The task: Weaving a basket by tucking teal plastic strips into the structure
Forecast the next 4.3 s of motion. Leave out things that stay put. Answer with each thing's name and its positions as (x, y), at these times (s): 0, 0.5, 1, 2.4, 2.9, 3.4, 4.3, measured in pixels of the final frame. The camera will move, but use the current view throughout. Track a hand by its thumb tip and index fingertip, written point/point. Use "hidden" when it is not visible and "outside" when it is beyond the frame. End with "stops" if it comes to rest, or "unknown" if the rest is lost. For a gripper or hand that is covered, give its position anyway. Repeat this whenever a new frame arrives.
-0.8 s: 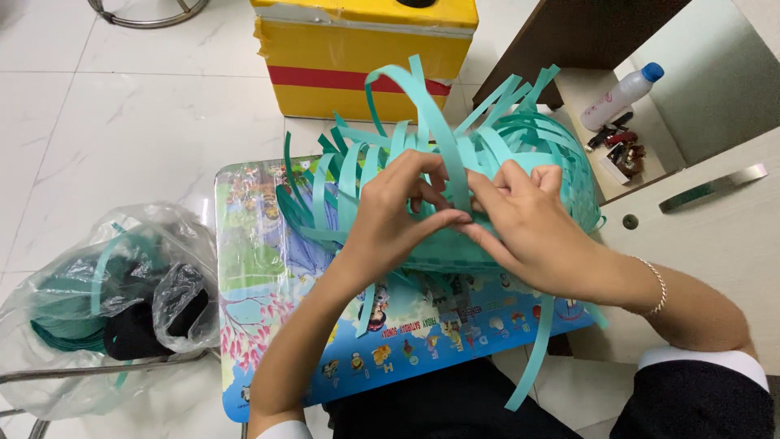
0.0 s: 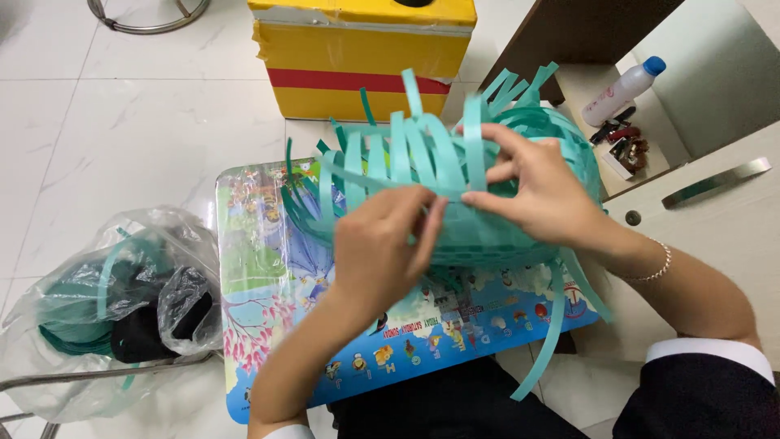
teal woven plastic basket: (451, 189) (469, 182) (470, 183) (484, 183) (478, 182) (470, 193) (445, 285)
left hand: (445, 207)/(433, 198) (484, 204)/(474, 193) (473, 203)/(479, 208) (450, 186)/(449, 188) (446, 197)/(444, 199) (423, 249)/(417, 247) (324, 370)/(315, 353)
right hand: (466, 206)/(463, 148) (507, 190)/(508, 142) (502, 182)/(519, 175) (539, 226)/(565, 191) (550, 192)/(552, 196) (592, 230)/(584, 218) (587, 300)/(568, 255)

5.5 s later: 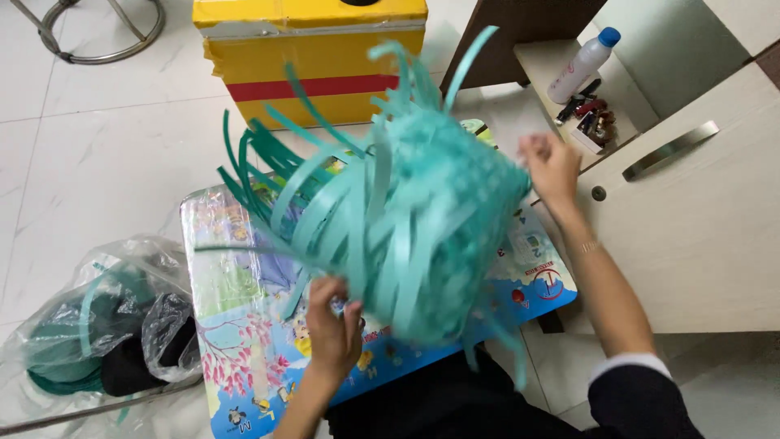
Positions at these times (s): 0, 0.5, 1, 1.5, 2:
teal woven plastic basket: (402, 219) (409, 160) (396, 146) (381, 144) (361, 153)
left hand: (358, 302)/(346, 289) (421, 235)/(404, 215) (403, 198)/(376, 171) (375, 184)/(357, 169) (334, 192)/(330, 177)
right hand: (521, 142)/(525, 144) (481, 235)/(496, 199) (455, 185)/(465, 148) (447, 164)/(453, 129) (435, 160)/(439, 124)

